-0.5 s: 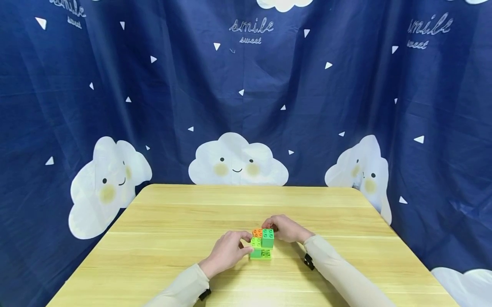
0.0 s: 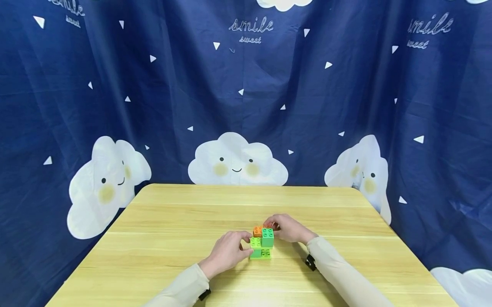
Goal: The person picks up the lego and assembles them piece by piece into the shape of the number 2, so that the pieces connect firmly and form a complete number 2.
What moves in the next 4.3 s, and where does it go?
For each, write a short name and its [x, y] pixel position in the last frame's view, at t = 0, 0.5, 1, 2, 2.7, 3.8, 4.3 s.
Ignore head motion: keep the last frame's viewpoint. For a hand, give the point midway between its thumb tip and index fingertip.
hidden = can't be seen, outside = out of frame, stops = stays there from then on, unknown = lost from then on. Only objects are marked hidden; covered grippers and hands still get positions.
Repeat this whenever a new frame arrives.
orange lego plate: [261, 229] [266, 222] [267, 216] [264, 221] [264, 226] [262, 230] [263, 230]
left hand: [252, 247] [251, 231] [247, 221] [253, 220] [253, 226] [252, 232] [253, 233]
right hand: [265, 232] [268, 224] [268, 219] [267, 226] [266, 228] stops

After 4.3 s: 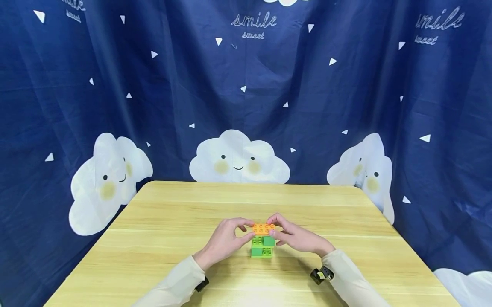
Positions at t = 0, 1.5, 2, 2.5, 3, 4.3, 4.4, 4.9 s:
right hand: [268, 231] [269, 233] [271, 231] [276, 239] [274, 240] [271, 231] stops

